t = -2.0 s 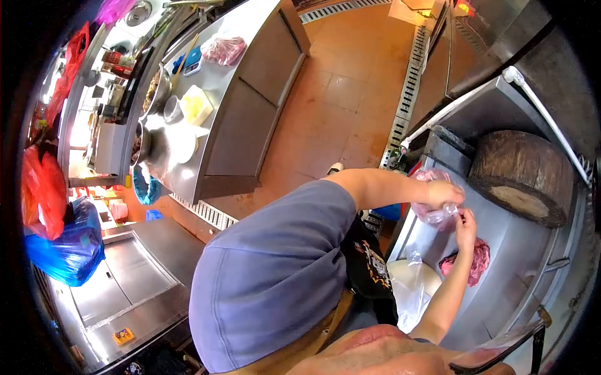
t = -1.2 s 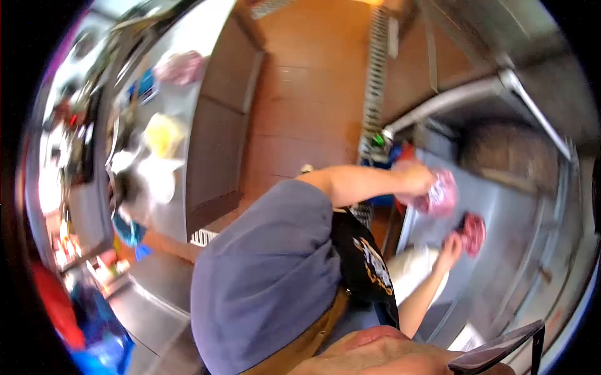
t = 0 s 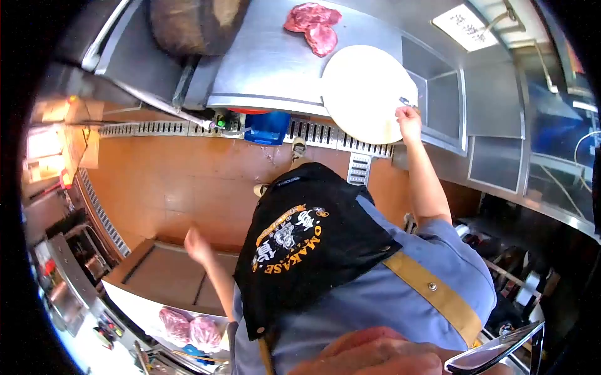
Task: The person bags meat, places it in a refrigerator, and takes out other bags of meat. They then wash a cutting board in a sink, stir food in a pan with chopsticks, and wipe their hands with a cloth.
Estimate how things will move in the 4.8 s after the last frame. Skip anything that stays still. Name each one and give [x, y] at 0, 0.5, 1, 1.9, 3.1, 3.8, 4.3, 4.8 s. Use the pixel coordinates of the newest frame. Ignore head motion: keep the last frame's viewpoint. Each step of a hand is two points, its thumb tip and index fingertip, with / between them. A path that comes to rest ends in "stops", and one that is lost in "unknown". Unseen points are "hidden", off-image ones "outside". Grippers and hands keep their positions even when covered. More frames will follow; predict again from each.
slab of raw red meat: [314, 26] [314, 26] [314, 26] [310, 27] [306, 26] [308, 20] [307, 15] [312, 3]
clear plastic bag: [362, 89] [361, 82] [336, 61] [267, 78] [249, 67] [247, 71] [246, 69] [256, 69]
left hand: [194, 232]/[192, 230] [353, 77]/[352, 81] [345, 67]/[342, 68] [252, 88]/[243, 92] [217, 85]/[223, 84] [220, 89]/[224, 89] [225, 87]/[232, 87] [237, 82]/[241, 83]
right hand: [396, 110]/[395, 110] [385, 109]/[384, 111] [342, 79]/[346, 79] [328, 10]/[340, 13] [314, 47]/[324, 25] [325, 17]/[325, 17] [326, 20]/[313, 4] [319, 11]/[313, 4]

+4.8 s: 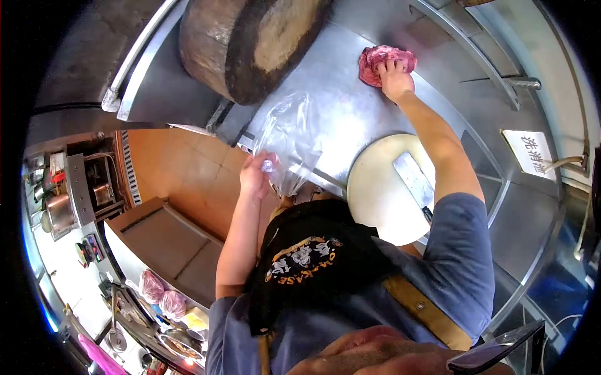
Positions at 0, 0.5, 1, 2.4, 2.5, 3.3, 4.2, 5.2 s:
slab of raw red meat: [385, 64] [404, 78] [428, 103] [405, 94] [404, 92] [376, 91] [270, 145] [335, 167]
clear plastic bag: [287, 141] [291, 139] [292, 138] [300, 113] [300, 113] [300, 118] [286, 142] [333, 171]
left hand: [263, 152]/[267, 152] [268, 150]/[272, 150] [269, 146]/[273, 146] [280, 124]/[283, 123] [280, 124]/[282, 124] [266, 113]/[270, 115] [201, 135]/[206, 120] [337, 126]/[339, 110]
right hand: [387, 79]/[385, 68] [406, 80]/[419, 70] [432, 105]/[445, 108] [425, 92]/[414, 89] [425, 92]/[414, 88] [409, 103]/[399, 83] [374, 139]/[386, 128] [338, 117]/[326, 111]

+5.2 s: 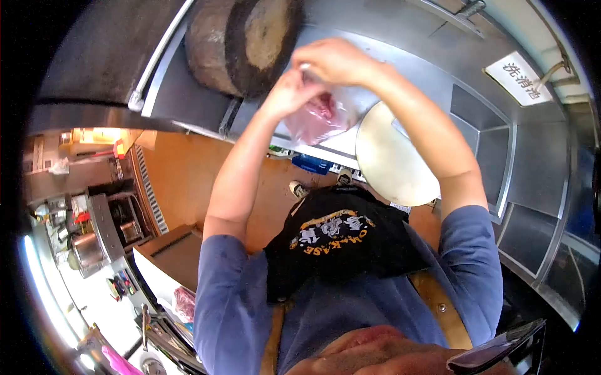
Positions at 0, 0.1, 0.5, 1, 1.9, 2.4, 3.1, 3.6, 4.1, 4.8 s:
slab of raw red meat: [320, 107] [320, 111] [321, 119] [316, 114] [315, 111] [320, 119] [322, 121] [320, 127] [329, 123] [315, 131]
clear plastic bag: [321, 114] [321, 112] [315, 111] [314, 107] [315, 108] [317, 113] [322, 114] [323, 120] [328, 118] [311, 127]
left hand: [315, 80]/[314, 70] [305, 67]/[310, 72] [295, 68]/[302, 69] [297, 77]/[296, 72] [316, 111]/[311, 98] [290, 100]/[300, 100] [321, 98]/[318, 98] [317, 106]/[320, 98] [311, 101]/[308, 95] [301, 136]/[299, 129]
right hand: [308, 66]/[299, 64] [307, 60]/[288, 53] [316, 71]/[314, 66] [301, 71]/[298, 73] [320, 104]/[320, 95] [325, 79]/[324, 83] [320, 81]/[314, 78] [331, 95]/[325, 88] [323, 91]/[320, 92] [301, 110]/[305, 111]

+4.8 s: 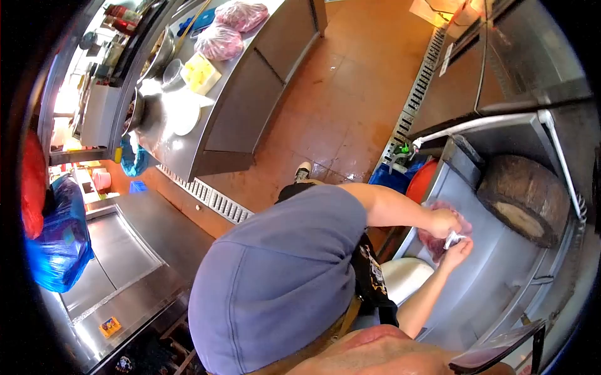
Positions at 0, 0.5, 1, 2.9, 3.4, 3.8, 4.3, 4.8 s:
slab of raw red meat: [440, 234] [352, 109] outside outside stops
clear plastic bag: [444, 232] [350, 105] outside stops
round white cutting board: [408, 286] [408, 286] [408, 286] [408, 286] [408, 286] [408, 286] [407, 277] [384, 279]
steel cleaver with wooden handle: [411, 306] [411, 306] [411, 306] [411, 306] [411, 306] [411, 306] [417, 291] [397, 292]
left hand: [448, 233]/[454, 232] [340, 81]/[348, 75] outside unknown
right hand: [467, 238]/[463, 238] [394, 156]/[404, 145] [335, 273]/[334, 276] unknown

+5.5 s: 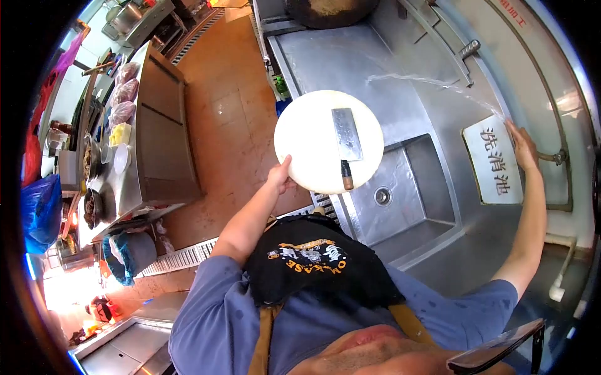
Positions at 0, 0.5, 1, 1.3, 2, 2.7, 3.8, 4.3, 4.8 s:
round white cutting board: [329, 142] [329, 141] [328, 141] [328, 142] [329, 142] [329, 142] [330, 143] [334, 127] [337, 113]
steel cleaver with wooden handle: [347, 135] [347, 134] [348, 134] [348, 134] [348, 135] [347, 135] [346, 135] [351, 125] [357, 114]
right hand: [517, 136]/[509, 121] [517, 149]/[506, 139] [517, 150]/[504, 140] [517, 151]/[504, 140] [518, 154]/[505, 142] [517, 152]/[505, 141] [517, 148]/[504, 135] unknown

